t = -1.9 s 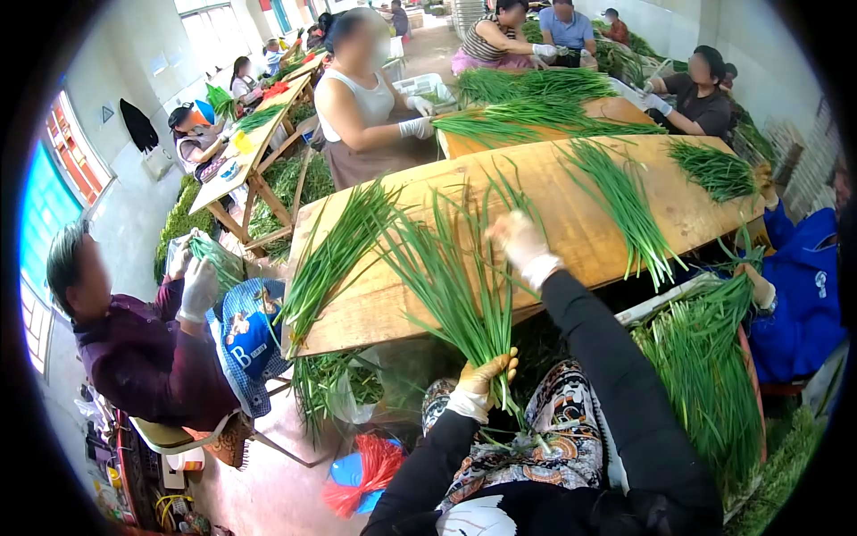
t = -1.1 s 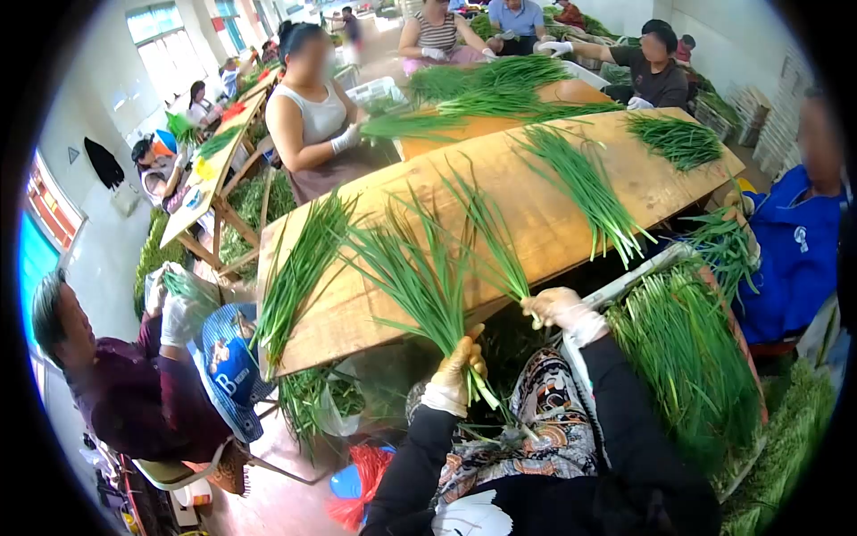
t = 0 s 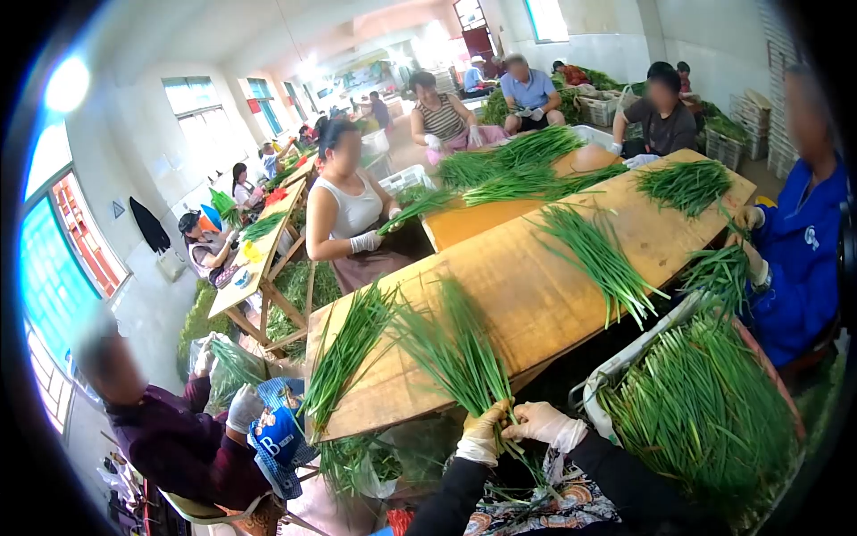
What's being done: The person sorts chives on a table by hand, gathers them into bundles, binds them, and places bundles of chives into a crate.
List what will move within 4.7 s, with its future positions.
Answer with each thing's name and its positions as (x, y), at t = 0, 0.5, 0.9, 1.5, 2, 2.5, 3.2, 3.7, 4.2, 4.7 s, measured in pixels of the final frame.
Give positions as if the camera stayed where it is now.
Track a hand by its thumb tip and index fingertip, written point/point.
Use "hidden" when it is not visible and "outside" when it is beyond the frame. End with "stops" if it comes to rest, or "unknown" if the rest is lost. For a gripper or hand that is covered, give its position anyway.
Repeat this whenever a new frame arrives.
loose bunch of chives: (462, 359) (472, 362) (405, 339) (473, 358) (495, 448) (606, 119) (486, 337) (471, 345) (461, 354) (487, 341)
left hand: (502, 403)/(504, 398) (505, 414)/(512, 410) (466, 385)/(471, 382) (515, 406)/(522, 397) (364, 396)/(371, 378) (393, 444)/(406, 435) (491, 394)/(509, 385) (501, 381)/(521, 379) (504, 389)/(515, 385) (522, 392)/(527, 383)
right hand: (502, 436)/(519, 423) (507, 421)/(513, 444) (521, 495)/(538, 505) (510, 440)/(510, 431) (584, 477)/(569, 481) (720, 230)/(700, 201) (552, 378)/(547, 365) (556, 351)/(562, 341) (529, 395)/(532, 393) (529, 400)/(538, 412)

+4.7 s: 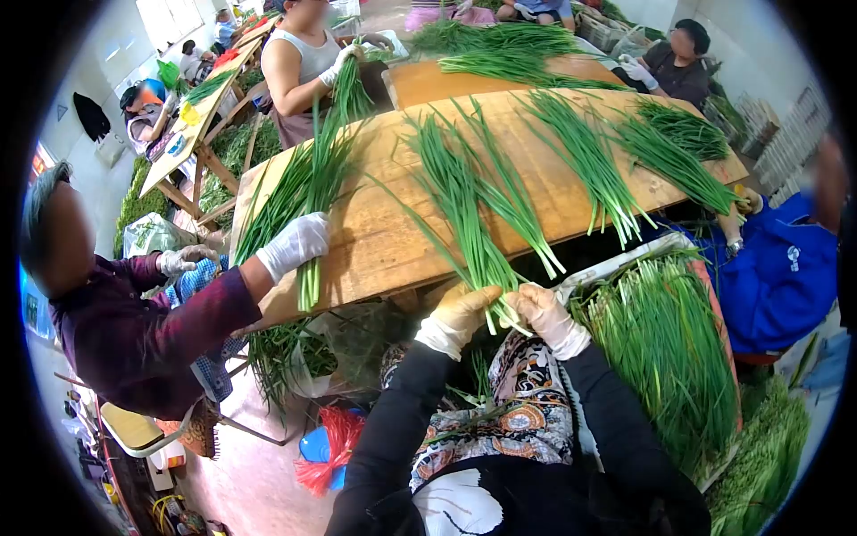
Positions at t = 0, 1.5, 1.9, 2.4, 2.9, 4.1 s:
loose bunch of chives: (462, 217) (448, 202) (458, 210) (462, 189) (505, 111) hidden
left hand: (496, 291)/(501, 280) (446, 256)/(466, 253) (470, 280)/(484, 276) (474, 243)/(504, 259) (344, 257)/(290, 227) (555, 198)/(538, 173)
right hand: (504, 303)/(510, 318) (478, 380)/(470, 350) (580, 278)/(573, 279) (469, 269)/(495, 231) (532, 196)/(536, 173) (733, 420)/(733, 411)

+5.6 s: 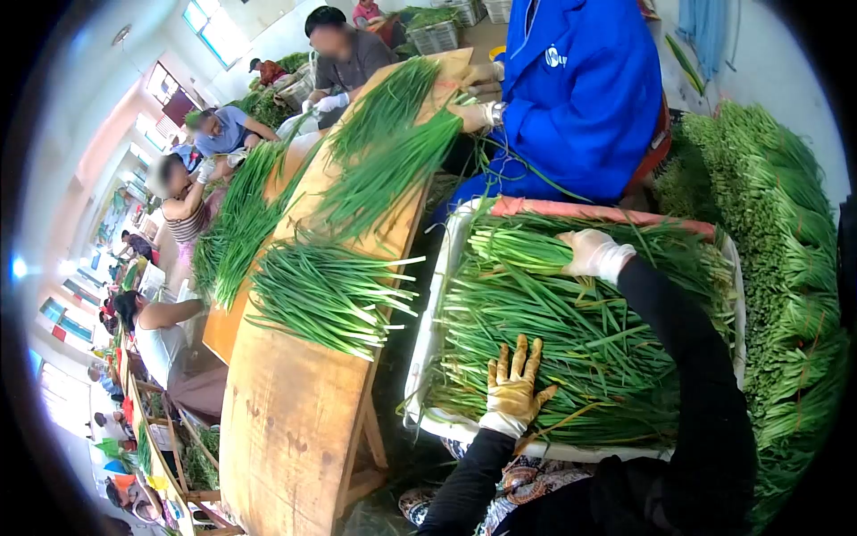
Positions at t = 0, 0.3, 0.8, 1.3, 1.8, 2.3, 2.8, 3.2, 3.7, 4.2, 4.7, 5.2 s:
thick bunch of chives: (562, 252) (565, 240) (540, 303) (539, 333) (515, 374) (518, 362) (514, 346) (646, 279) hidden outside (232, 503) (269, 479)
left hand: (555, 386)/(536, 339) (555, 387)/(535, 337) (492, 314)/(448, 318) (496, 314)/(456, 314) (471, 323)/(462, 306) (493, 332)/(452, 293) (469, 328)/(443, 282) (514, 314)/(502, 282) (362, 374)/(457, 316) outside/(308, 500) (250, 507)/(228, 497) (277, 507)/(270, 524)
right hand: (564, 272)/(562, 238) (590, 258)/(582, 231) (575, 315)/(554, 285) (456, 232)/(464, 217) (469, 386)/(435, 317) (497, 333)/(468, 276) (513, 321)/(479, 263) (770, 210)/(676, 82) unknown

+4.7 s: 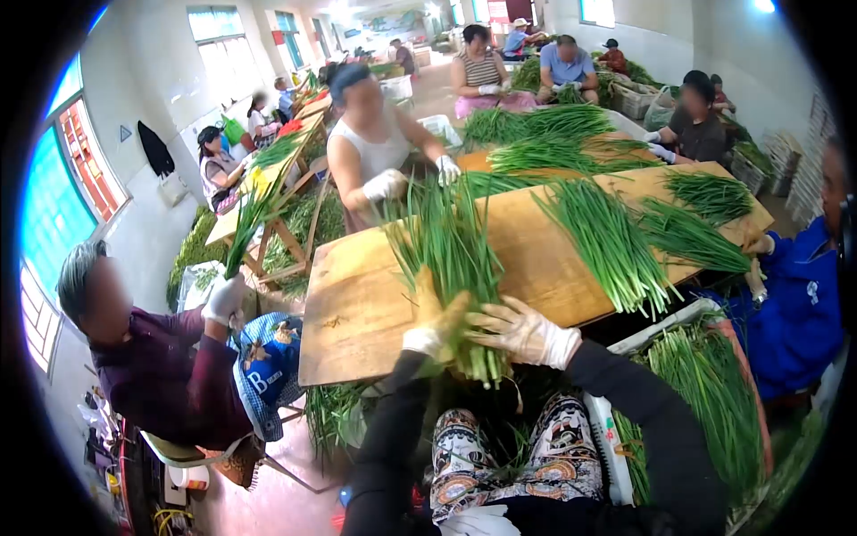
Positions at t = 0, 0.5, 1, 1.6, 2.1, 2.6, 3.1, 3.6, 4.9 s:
thick bunch of chives: (455, 268) (461, 293) (458, 306) (474, 290) (484, 293) (483, 301) (485, 291) (475, 288) (475, 288)
left hand: (462, 287)/(424, 260) (432, 312)/(382, 312) (449, 284)/(434, 292) (428, 282)/(423, 294) (442, 320)/(406, 299) (456, 320)/(433, 297) (474, 320)/(443, 298) (537, 329)/(521, 304) (529, 329)/(503, 286)
right hand: (491, 343)/(454, 334) (549, 293)/(547, 284) (449, 299)/(455, 294) (507, 273)/(541, 257) (526, 308)/(551, 274) (519, 306)/(531, 284) (528, 298)/(545, 268) (507, 245)/(506, 234) (477, 241)/(477, 238)

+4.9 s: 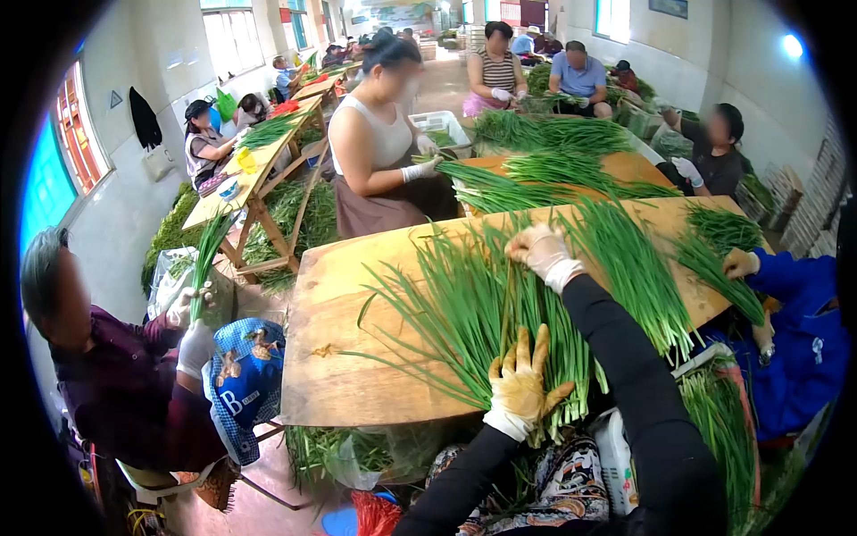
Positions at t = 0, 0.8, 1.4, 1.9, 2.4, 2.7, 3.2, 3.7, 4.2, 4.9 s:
thick bunch of chives: (493, 315) (493, 315) (493, 315) (493, 315) (493, 315) (515, 338) (524, 309) (578, 236) (562, 226) (677, 382)
left hand: (574, 384)/(551, 333) (475, 363)/(451, 337) (552, 362)/(525, 324) (577, 374)/(555, 336) (415, 363)/(389, 348) (496, 311)/(448, 313) (542, 320)/(533, 312) (615, 225)/(595, 176) (623, 162)/(619, 132) (392, 305)/(356, 246)
right hand: (511, 266)/(511, 261) (739, 414)/(724, 415) (520, 291)/(522, 270) (499, 278)/(492, 245) (595, 251)/(603, 261) (509, 301)/(531, 290) (515, 360)/(504, 327) (559, 280)/(552, 200) (524, 184)/(530, 142) (705, 345)/(704, 311)

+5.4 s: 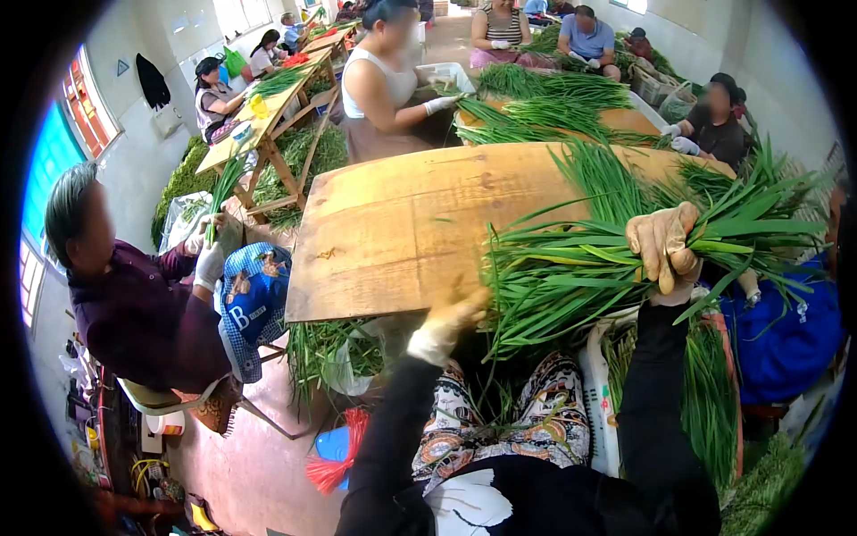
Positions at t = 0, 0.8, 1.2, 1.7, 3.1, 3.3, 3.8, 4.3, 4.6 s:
thick bunch of chives: (623, 261) (653, 232) (690, 237) (655, 239) (634, 232) (636, 242) (645, 274) (634, 292) (620, 303)
left hand: (466, 287)/(451, 278) (431, 278)/(445, 278) (420, 350)/(426, 353) (510, 291)/(513, 283) (502, 327)/(516, 300) (519, 344)/(528, 306) (498, 339)/(514, 307) (485, 341)/(496, 330) (489, 436)/(524, 403)
right hand: (683, 257)/(679, 239) (753, 143)/(725, 122) (793, 143)/(784, 134) (729, 118)/(717, 114) (715, 109)/(697, 98) (722, 122)/(707, 117) (730, 160)/(723, 182) (696, 198)/(695, 189) (688, 180)/(674, 183)

